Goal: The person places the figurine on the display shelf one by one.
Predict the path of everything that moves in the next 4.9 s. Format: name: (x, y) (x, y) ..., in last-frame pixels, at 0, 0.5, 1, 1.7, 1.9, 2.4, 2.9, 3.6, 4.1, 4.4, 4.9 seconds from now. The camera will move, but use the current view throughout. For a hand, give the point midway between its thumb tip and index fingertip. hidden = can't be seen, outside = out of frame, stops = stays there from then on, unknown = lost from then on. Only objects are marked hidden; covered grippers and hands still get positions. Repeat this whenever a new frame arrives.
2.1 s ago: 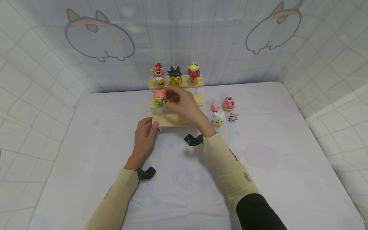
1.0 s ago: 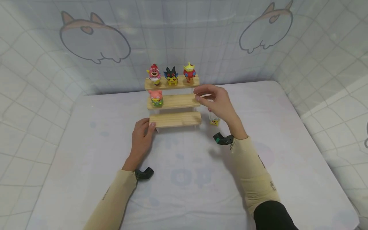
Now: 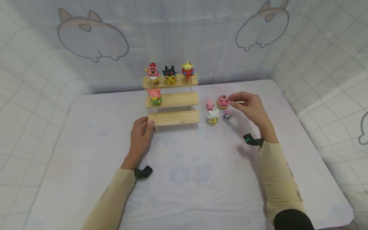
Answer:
small purple figurine with pink hat: (227, 115) (227, 115) (228, 114) (230, 107) (230, 102) (223, 98) (208, 93) (176, 95) (171, 98) stops
right hand: (225, 100) (223, 112) (223, 113) (226, 106) (226, 102) (220, 96) (203, 92) (170, 93) (165, 95) stops

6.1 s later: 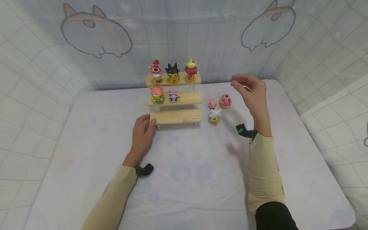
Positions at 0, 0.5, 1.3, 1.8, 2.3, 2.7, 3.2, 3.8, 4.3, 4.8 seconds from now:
pink bear cake figurine: (225, 101) (225, 101) (225, 101) (226, 100) (228, 97) (229, 93) (214, 92) (196, 94) (193, 96) (193, 96)
right hand: (228, 79) (229, 88) (223, 98) (221, 100) (224, 95) (225, 91) (210, 90) (191, 93) (187, 93) (198, 89)

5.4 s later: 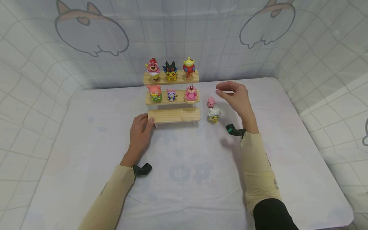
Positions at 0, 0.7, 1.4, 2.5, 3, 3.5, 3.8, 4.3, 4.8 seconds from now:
yellow figurine with white hood: (214, 114) (214, 114) (214, 115) (215, 108) (206, 108) (185, 110) (174, 112) stops
right hand: (212, 88) (212, 102) (210, 113) (212, 107) (202, 107) (179, 111) (168, 113) stops

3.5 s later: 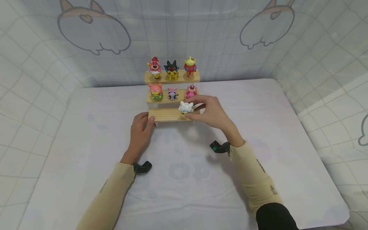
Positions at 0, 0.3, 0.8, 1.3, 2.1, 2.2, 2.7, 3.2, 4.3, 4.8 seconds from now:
yellow figurine with white hood: (186, 109) (175, 111) stops
right hand: (180, 110) (169, 112) (165, 112) (167, 110) (185, 92) (192, 88) (206, 87) (208, 98) (207, 97) (201, 102)

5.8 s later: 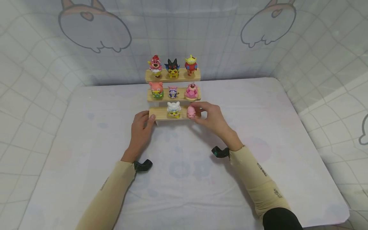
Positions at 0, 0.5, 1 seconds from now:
right hand: (187, 112) (187, 111) (200, 106)

